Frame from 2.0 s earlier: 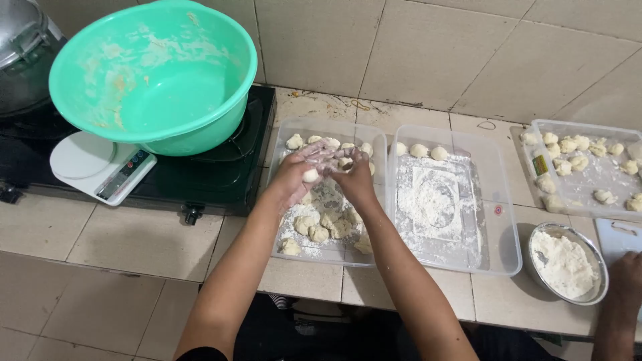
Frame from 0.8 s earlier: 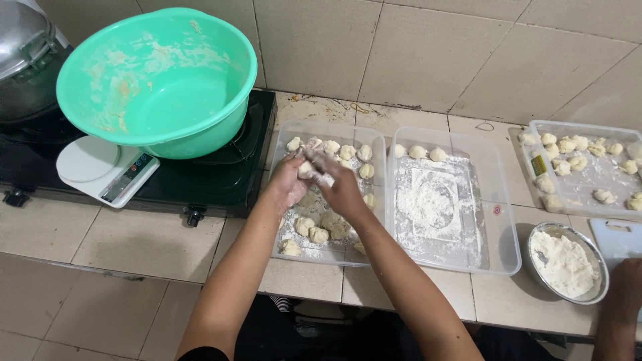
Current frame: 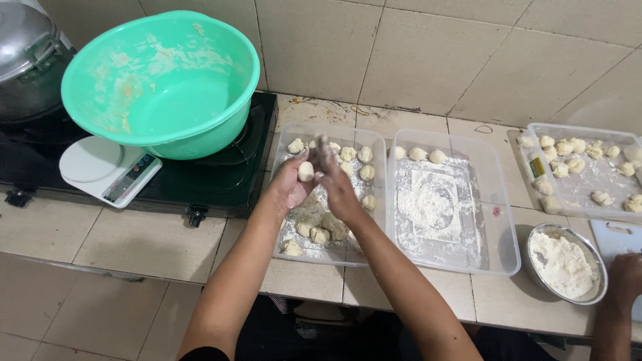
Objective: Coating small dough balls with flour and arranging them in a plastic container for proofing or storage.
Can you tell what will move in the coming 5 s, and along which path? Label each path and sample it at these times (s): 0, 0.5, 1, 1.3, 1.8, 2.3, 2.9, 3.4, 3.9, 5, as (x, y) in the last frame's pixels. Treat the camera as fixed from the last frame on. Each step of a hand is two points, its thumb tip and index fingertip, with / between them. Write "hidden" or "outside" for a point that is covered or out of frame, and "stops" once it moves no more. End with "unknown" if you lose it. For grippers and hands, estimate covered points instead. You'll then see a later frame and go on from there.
small dough ball: (306, 171) (303, 170) (304, 171) (304, 172) (300, 171) (300, 170) (300, 169) (305, 169) (319, 161) (454, 159)
left hand: (308, 150)/(322, 152) (304, 159)/(314, 149) (303, 146)/(322, 153) (308, 157)/(317, 156) (281, 139)/(308, 138) (305, 138)/(321, 161) (305, 151)/(317, 155) (310, 150)/(321, 150) (287, 135)/(305, 135) (313, 169)/(313, 173)
right hand: (316, 171)/(315, 138) (316, 167)/(316, 162) (309, 179)/(308, 169) (314, 172)/(317, 150) (302, 188)/(299, 168) (309, 188)/(301, 159) (309, 179)/(302, 161) (304, 184)/(318, 158) (313, 169)/(324, 149) (454, 162)/(462, 157)

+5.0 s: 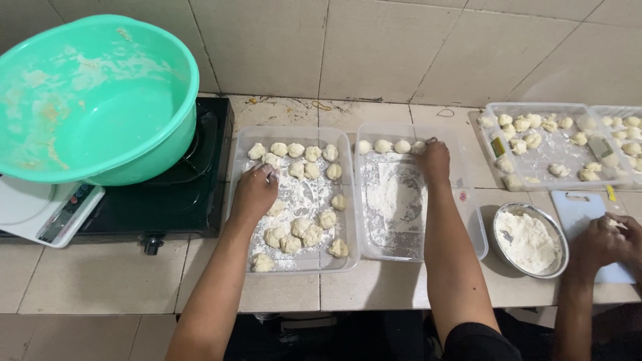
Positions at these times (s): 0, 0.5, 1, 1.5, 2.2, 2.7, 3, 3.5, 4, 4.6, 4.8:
small dough ball: (327, 219) (327, 219) (313, 196) (263, 179) (283, 170) (276, 167) (287, 168) (276, 167) (279, 173) (282, 172) (284, 176)
left hand: (273, 178)/(275, 181) (275, 183)/(275, 183) (276, 181)/(279, 178) (266, 159)/(272, 164) (269, 158)/(284, 162) (273, 169)/(273, 165) (276, 167)/(280, 169) (268, 173)/(275, 169) (281, 169)/(284, 165) (277, 170)/(277, 160) (278, 170)/(280, 170)
right hand: (419, 151)/(427, 145) (322, 197)/(313, 182) (307, 208)/(308, 193) (275, 190)/(265, 176) (289, 178)/(289, 162) (286, 176)/(285, 158) (292, 171)/(293, 162) (288, 178)/(287, 167) (286, 182)/(288, 168) (282, 187)/(293, 158) (279, 188)/(286, 166)

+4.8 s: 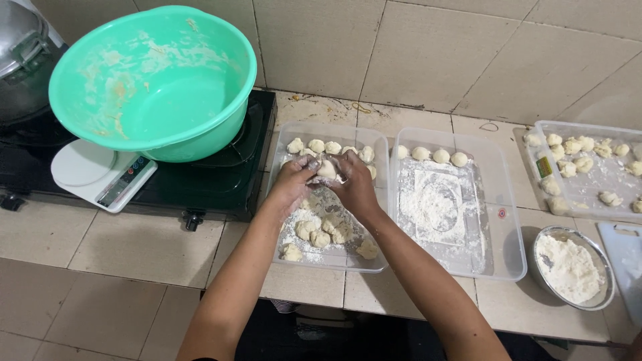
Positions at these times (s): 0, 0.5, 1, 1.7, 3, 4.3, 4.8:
small dough ball: (326, 169) (332, 175) (322, 170) (320, 192) (319, 171) (315, 183) (315, 195)
left hand: (321, 163)/(322, 164) (331, 167)/(332, 169) (322, 159)/(315, 154) (334, 172)/(329, 193) (314, 157)/(324, 159) (323, 167)/(328, 161) (327, 179)/(331, 182)
right hand: (319, 181)/(329, 160) (320, 180)/(338, 173) (319, 176)/(323, 167) (323, 194)/(327, 167) (322, 176)/(329, 154) (323, 179)/(335, 148) (315, 187)/(333, 153)

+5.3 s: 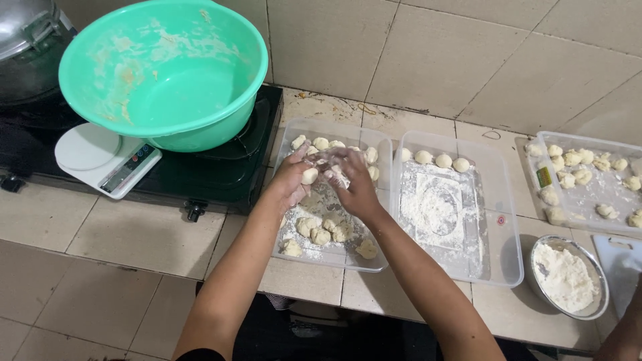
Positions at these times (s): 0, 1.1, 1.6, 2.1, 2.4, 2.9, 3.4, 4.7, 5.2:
small dough ball: (309, 175) (310, 174) (312, 174) (318, 171) (326, 166) (315, 158) (336, 152) (310, 154) (311, 156)
left hand: (312, 164)/(304, 144) (308, 151)/(317, 150) (320, 157)/(327, 150) (318, 147)/(339, 149) (333, 142)/(348, 145) (312, 142)/(319, 129) (321, 135)/(324, 131) (308, 134)/(322, 144) (308, 135)/(321, 148)
right hand: (324, 174)/(323, 162) (320, 181)/(316, 170) (331, 169)/(337, 149) (311, 172)/(319, 144) (323, 159)/(330, 131) (321, 160)/(320, 156) (343, 152)/(336, 148) (308, 173)/(317, 144) (320, 175)/(315, 143)

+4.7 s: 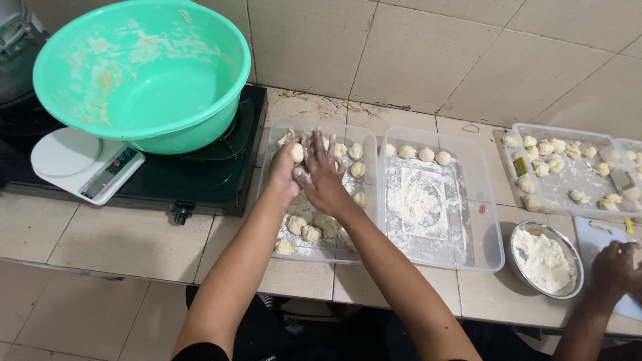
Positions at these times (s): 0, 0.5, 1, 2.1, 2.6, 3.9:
small dough ball: (297, 152) (297, 155) (297, 160) (298, 155) (322, 150) (462, 160)
left hand: (294, 133)/(308, 142) (294, 134)/(307, 146) (286, 135)/(303, 150) (293, 139)/(307, 142) (294, 132)/(303, 127) (313, 154)/(311, 156)
right hand: (295, 171)/(303, 142) (307, 173)/(301, 141) (308, 157)/(314, 134) (306, 165)/(312, 134) (312, 158)/(324, 142) (472, 160)/(468, 152)

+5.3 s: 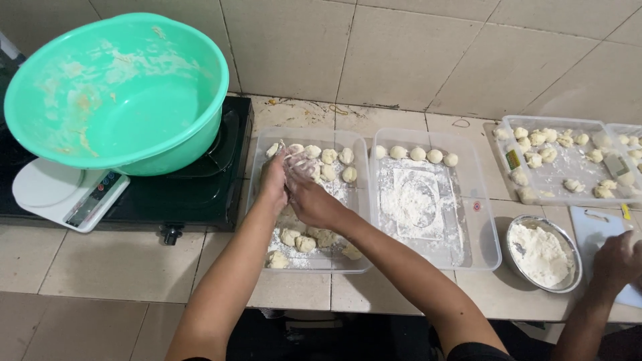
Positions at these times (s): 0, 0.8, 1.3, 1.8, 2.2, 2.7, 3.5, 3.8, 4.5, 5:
small dough ball: (289, 178) (293, 170) (300, 171) (315, 196) (319, 172) (300, 162) (298, 160) (297, 155) (304, 162) (315, 165)
left hand: (284, 150)/(296, 154) (271, 140)/(293, 138) (287, 147)/(286, 146) (266, 141)/(276, 147) (296, 159)/(298, 160) (303, 161)/(300, 154) (295, 152)/(296, 149) (296, 152)/(295, 147) (305, 160)/(308, 155) (315, 171)/(320, 172)
right hand: (288, 199)/(279, 187) (297, 184)/(293, 163) (300, 177)/(305, 166) (322, 202)/(316, 199) (310, 186)/(312, 177) (310, 169)/(308, 154) (307, 183)/(302, 153) (318, 161)/(322, 142) (305, 178)/(311, 155) (315, 161)/(314, 156)

